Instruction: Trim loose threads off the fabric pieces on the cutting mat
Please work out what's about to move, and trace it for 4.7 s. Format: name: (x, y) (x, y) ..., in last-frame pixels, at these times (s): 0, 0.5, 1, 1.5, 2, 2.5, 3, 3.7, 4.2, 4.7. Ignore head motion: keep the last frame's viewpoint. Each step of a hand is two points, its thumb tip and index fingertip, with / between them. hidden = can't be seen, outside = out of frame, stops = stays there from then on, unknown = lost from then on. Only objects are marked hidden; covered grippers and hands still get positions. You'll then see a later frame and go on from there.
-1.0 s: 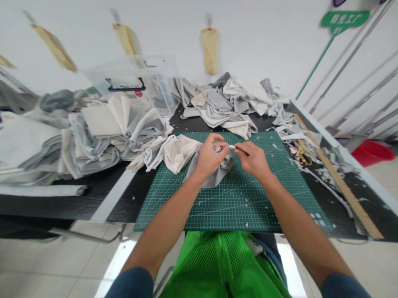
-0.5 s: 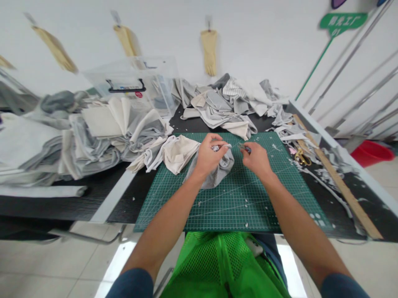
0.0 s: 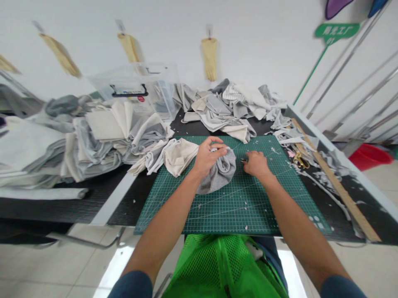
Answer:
gray fabric piece: (219, 172) (221, 173) (234, 164) (233, 168) (232, 171) (219, 156) (217, 150) (220, 162) (223, 158) (230, 156)
blue thread snips: (245, 161) hidden hidden hidden hidden hidden hidden (253, 165) stops
left hand: (229, 151)/(222, 143) (226, 147)/(222, 144) (218, 161)/(212, 162) (211, 164)/(218, 157) (232, 170)/(229, 171) (202, 139)/(213, 137) (199, 136)/(210, 135) (211, 150)/(209, 143) (199, 143)/(199, 136) (196, 151)/(202, 143)
right hand: (244, 161)/(243, 157) (239, 149)/(243, 159) (273, 135)/(272, 147) (261, 137)/(265, 150) (242, 147)/(242, 157) (247, 143)/(235, 150) (249, 142)/(238, 147) (251, 146)/(251, 142) (259, 140)/(259, 142) (267, 135)/(265, 139)

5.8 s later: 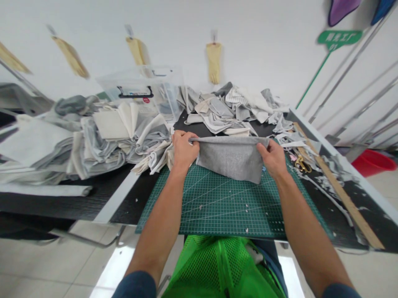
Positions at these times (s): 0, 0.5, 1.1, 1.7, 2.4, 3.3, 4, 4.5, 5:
gray fabric piece: (230, 158) (234, 162) (236, 174) (227, 172) (200, 153) (180, 146) (181, 151) stops
cream fabric piece: (238, 131) (238, 131) (238, 131) (238, 131) (238, 131) (238, 131) (238, 132) (211, 143) (213, 144)
light gray fabric piece: hidden hidden hidden hidden hidden hidden hidden (227, 138) (241, 136)
left hand: (196, 142)/(198, 139) (200, 138)/(198, 142) (209, 163)/(217, 158) (224, 163)/(226, 153) (195, 150)/(193, 132) (196, 159)/(200, 152) (220, 158)/(223, 155) (222, 149)/(222, 148) (212, 146)/(213, 141)
right hand: (258, 145)/(257, 144) (265, 141)/(263, 146) (254, 155)/(253, 154) (234, 157)/(230, 155) (213, 159)/(218, 145) (219, 163)/(214, 159) (241, 152)/(239, 147) (220, 165)/(213, 164) (240, 157)/(243, 148)

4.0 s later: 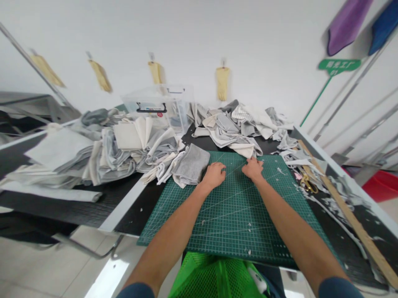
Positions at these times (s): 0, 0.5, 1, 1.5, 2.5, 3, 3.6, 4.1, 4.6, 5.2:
cream fabric piece: (243, 150) (219, 162) (220, 162) (225, 161) (235, 178) (238, 181) (235, 178) (236, 177) (234, 185) (237, 193)
light gray fabric piece: hidden (234, 162) (247, 156) stops
left hand: (225, 172)/(228, 170) (228, 164)/(227, 163) (217, 161)/(218, 155) (216, 157)/(221, 154) (230, 172)/(226, 159) (238, 171)/(235, 167) (220, 169)/(220, 164) (214, 159)/(209, 159) (227, 164)/(226, 162) (234, 175)/(232, 165)
right hand: (246, 167)/(244, 162) (225, 180)/(218, 178) (244, 172)/(248, 164) (246, 170)/(242, 166) (238, 178)/(238, 169) (242, 171)/(240, 167) (255, 179)/(253, 172) (260, 177)/(255, 172) (243, 171)/(244, 161) (237, 172)/(235, 174)

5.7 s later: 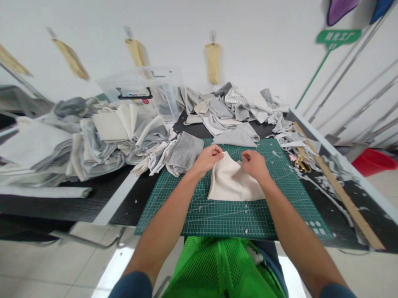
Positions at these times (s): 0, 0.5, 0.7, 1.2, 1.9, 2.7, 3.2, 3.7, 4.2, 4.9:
blue thread snips: (260, 161) (257, 155) (256, 153) (246, 154) (249, 155) (246, 158) (245, 159) (245, 156) (238, 156) (237, 154)
left hand: (226, 156)/(223, 156) (225, 156)/(221, 148) (227, 157)/(221, 147) (232, 156)/(225, 149) (231, 156)/(226, 155) (232, 156)/(227, 152) (233, 156)/(230, 154) (229, 152)/(229, 155) (229, 153)/(231, 155) (231, 157)/(234, 155)
right hand: (244, 158)/(241, 157) (254, 165)/(253, 164) (256, 155)/(253, 153) (238, 155)/(240, 151) (241, 150)/(239, 156) (236, 155)/(236, 158) (234, 156)/(234, 157) (237, 156)/(240, 150) (234, 158)/(231, 148) (235, 157)/(231, 149)

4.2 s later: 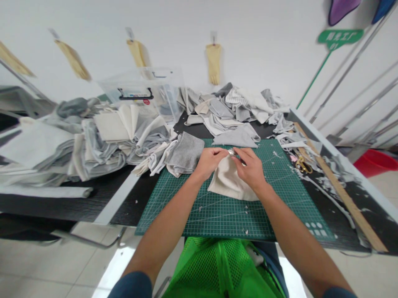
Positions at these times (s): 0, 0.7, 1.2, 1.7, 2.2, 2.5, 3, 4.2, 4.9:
blue thread snips: (238, 156) (237, 155) (244, 156) (240, 156) (244, 156) (245, 155) (242, 157) (247, 158) (246, 159)
left hand: (229, 154)/(231, 155) (231, 157)/(234, 156) (231, 157)/(233, 153) (231, 157)/(234, 153) (231, 158)/(234, 153) (231, 157)/(233, 153) (231, 157)/(234, 154) (230, 154)/(229, 146) (233, 158)/(231, 148)
right hand: (235, 158)/(232, 149) (236, 158)/(231, 149) (239, 155)/(236, 149) (237, 157)/(233, 150) (240, 155)/(236, 150) (239, 155)/(237, 149) (237, 158)/(233, 152) (239, 158)/(238, 157) (236, 156)/(236, 157)

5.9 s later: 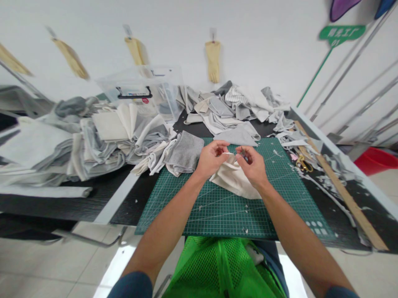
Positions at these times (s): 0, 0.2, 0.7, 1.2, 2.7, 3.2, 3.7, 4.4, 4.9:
left hand: (231, 156)/(229, 146) (231, 157)/(231, 148) (232, 156)/(231, 155) (230, 155)/(229, 154) (230, 162)/(227, 155) (229, 158)/(231, 156) (236, 159)/(229, 162) (233, 155)/(232, 156) (233, 156)/(233, 155)

